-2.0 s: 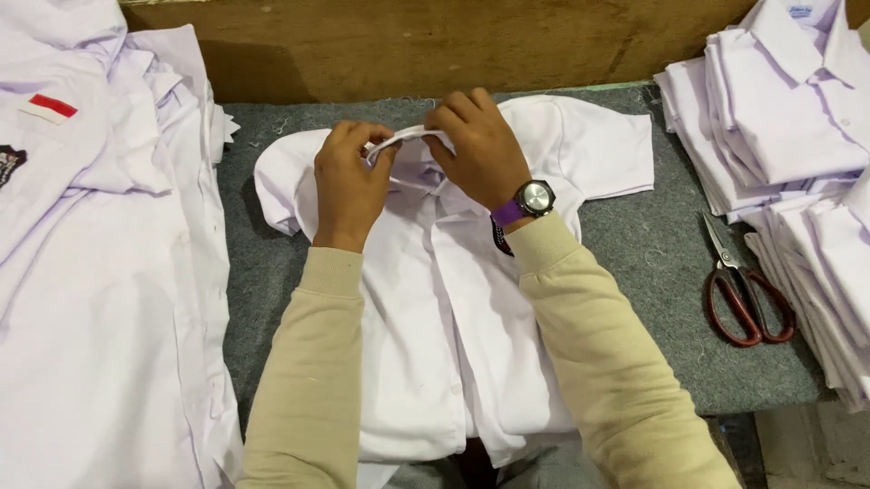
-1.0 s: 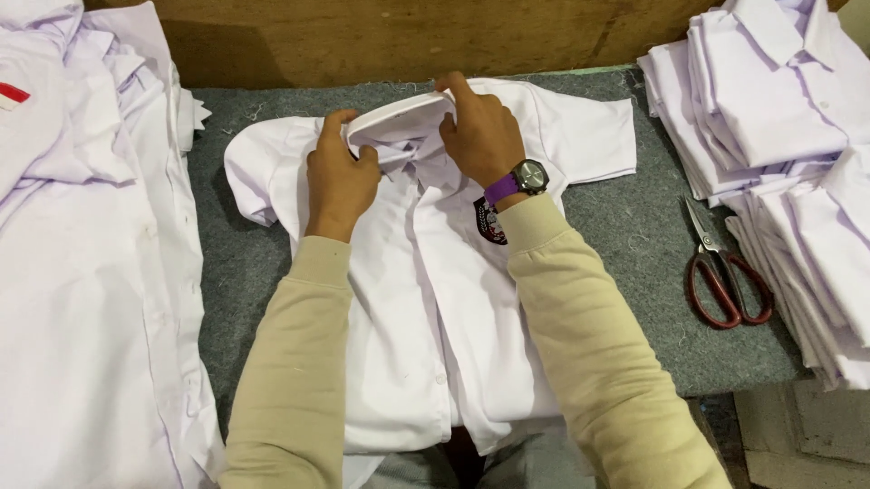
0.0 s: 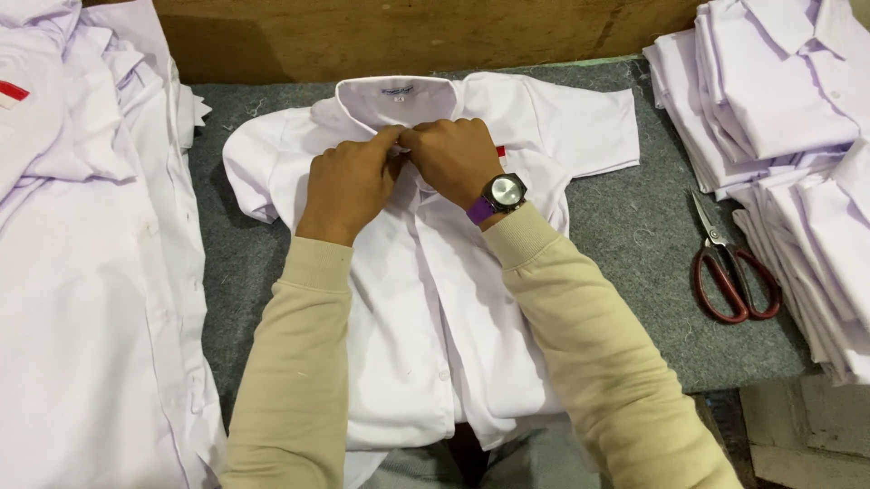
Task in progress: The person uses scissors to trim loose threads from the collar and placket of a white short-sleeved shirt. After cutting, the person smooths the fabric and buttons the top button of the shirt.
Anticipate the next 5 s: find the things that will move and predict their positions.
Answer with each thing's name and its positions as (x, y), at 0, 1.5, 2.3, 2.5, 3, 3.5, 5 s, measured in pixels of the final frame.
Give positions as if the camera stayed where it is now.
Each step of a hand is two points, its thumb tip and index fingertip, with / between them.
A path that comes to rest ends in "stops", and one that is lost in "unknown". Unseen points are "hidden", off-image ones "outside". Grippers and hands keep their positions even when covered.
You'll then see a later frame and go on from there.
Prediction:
left hand: (382, 167)/(398, 138) (369, 134)/(368, 117) (367, 135)/(382, 120) (351, 129)/(361, 117) (382, 138)/(391, 128) (360, 141)/(379, 129) (360, 132)/(376, 105)
right hand: (421, 151)/(412, 151) (425, 105)/(421, 78) (426, 118)/(419, 119) (427, 102)/(424, 102) (412, 121)/(408, 116) (464, 103)/(466, 94) (435, 106)/(430, 81)

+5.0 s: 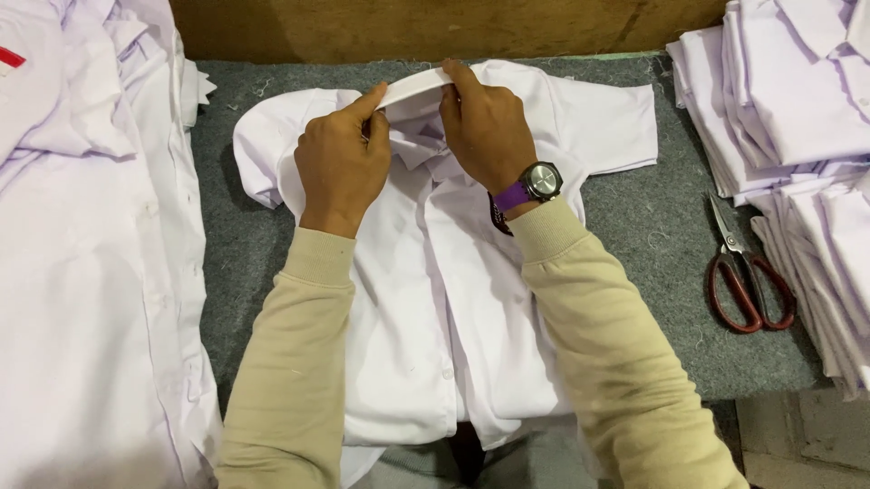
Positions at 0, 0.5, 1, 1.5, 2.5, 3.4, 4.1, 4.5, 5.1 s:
white short-sleeved shirt with chest badge: (435, 249) (439, 245) (442, 242) (446, 244) (455, 245) stops
left hand: (370, 115)/(388, 86) (264, 114)/(266, 129) (236, 95)/(249, 78) (241, 126)/(255, 76) (495, 227)/(511, 229) (439, 175)/(444, 169) (279, 114)/(271, 94) (249, 143)/(184, 121) (457, 188)/(447, 198)
right hand: (449, 90)/(445, 64) (584, 97)/(591, 87) (617, 96)/(616, 98) (624, 65)/(636, 51) (469, 104)/(463, 93) (474, 115)/(470, 107) (515, 146)/(504, 132) (537, 142)/(528, 135) (484, 175)/(473, 159)

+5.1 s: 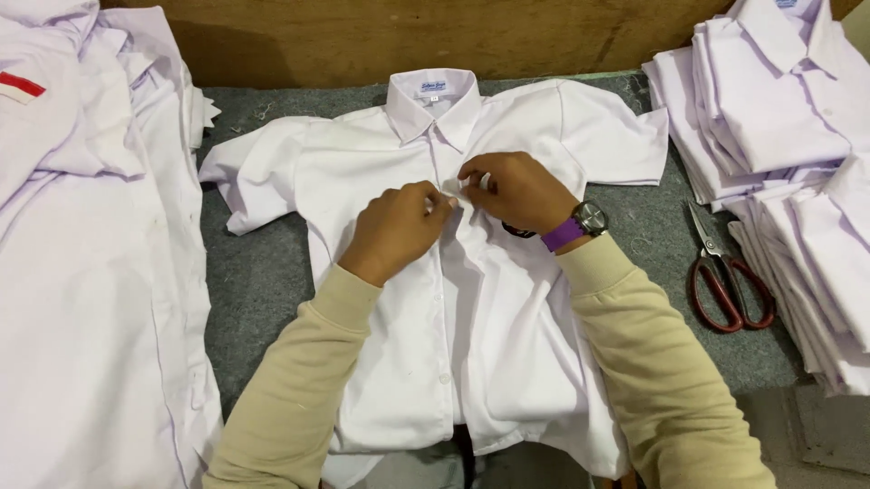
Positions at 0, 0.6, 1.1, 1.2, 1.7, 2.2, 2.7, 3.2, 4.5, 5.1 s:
left hand: (447, 201)/(438, 211) (453, 245)/(456, 231) (455, 221)/(457, 181) (454, 221)/(460, 180) (446, 198)/(451, 176) (451, 207)/(449, 180) (443, 205)/(441, 183) (434, 189)/(429, 182) (435, 187)/(439, 171) (437, 184)/(434, 183)
right hand: (473, 189)/(462, 174) (464, 189)/(458, 181) (476, 170)/(466, 163) (478, 177)/(469, 167) (474, 200)/(466, 189) (476, 193)/(470, 189) (472, 205)/(465, 197) (472, 230)/(453, 225) (459, 176)/(458, 170) (456, 182)/(448, 176)

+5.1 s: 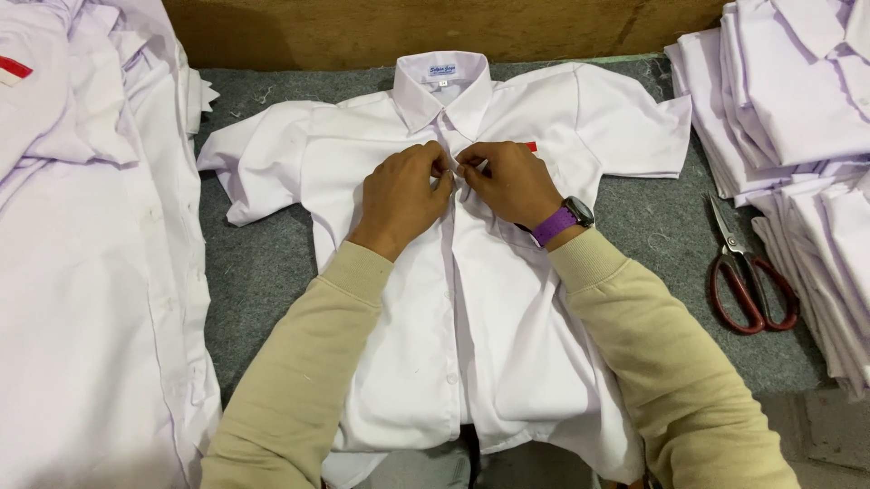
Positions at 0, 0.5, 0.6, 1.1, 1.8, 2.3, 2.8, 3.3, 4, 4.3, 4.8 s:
right hand: (466, 171)/(458, 165) (465, 173)/(459, 166) (465, 174)/(459, 167) (464, 171)/(464, 165) (467, 166)/(460, 163) (474, 161)/(464, 165) (469, 165)/(462, 170) (471, 167)/(462, 169) (476, 158)/(482, 157) (467, 166)/(466, 160) (466, 170)/(455, 162)

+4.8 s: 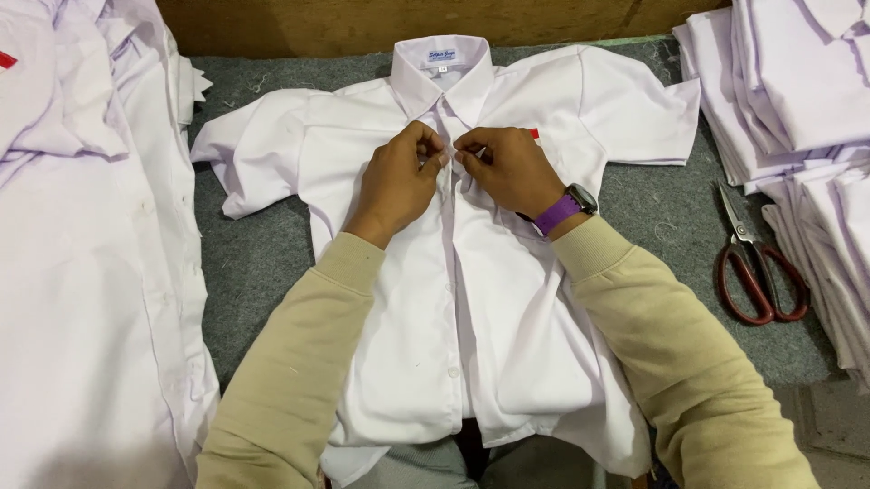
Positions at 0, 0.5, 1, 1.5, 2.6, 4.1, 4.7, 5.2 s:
left hand: (439, 156)/(440, 150) (440, 158)/(440, 149) (447, 174)/(441, 150) (443, 167)/(442, 152) stops

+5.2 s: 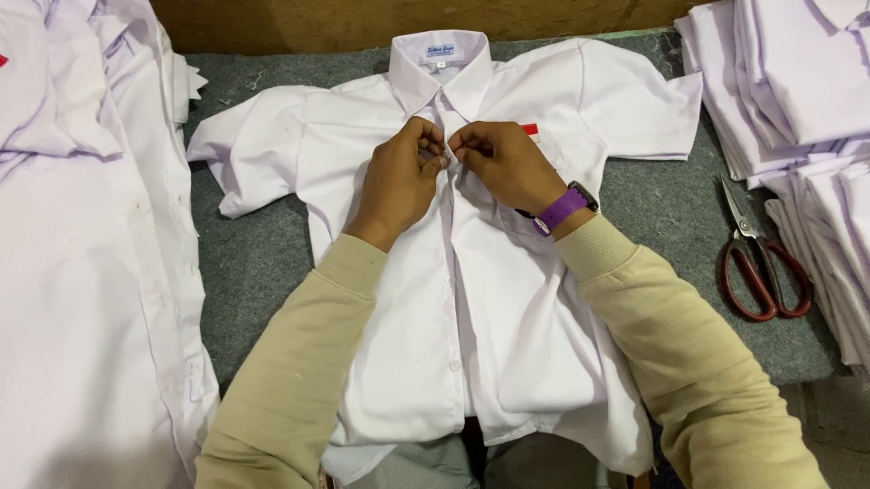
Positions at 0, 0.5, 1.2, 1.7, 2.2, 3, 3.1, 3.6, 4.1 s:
left hand: (441, 161)/(442, 145) (433, 153)/(441, 158) (430, 152)/(440, 157) (429, 154)/(441, 159) (430, 157)/(438, 163) (434, 156)/(442, 158) (435, 158)/(441, 159) (444, 194)/(452, 162) (465, 223)/(495, 218)
right hand: (461, 157)/(449, 153) (452, 164)/(448, 154) (450, 168)/(451, 154) (453, 153)/(456, 159) (452, 157)/(454, 155) (457, 153)/(451, 156) (456, 153)/(451, 154) (467, 157)/(463, 142) (436, 96)/(447, 64)

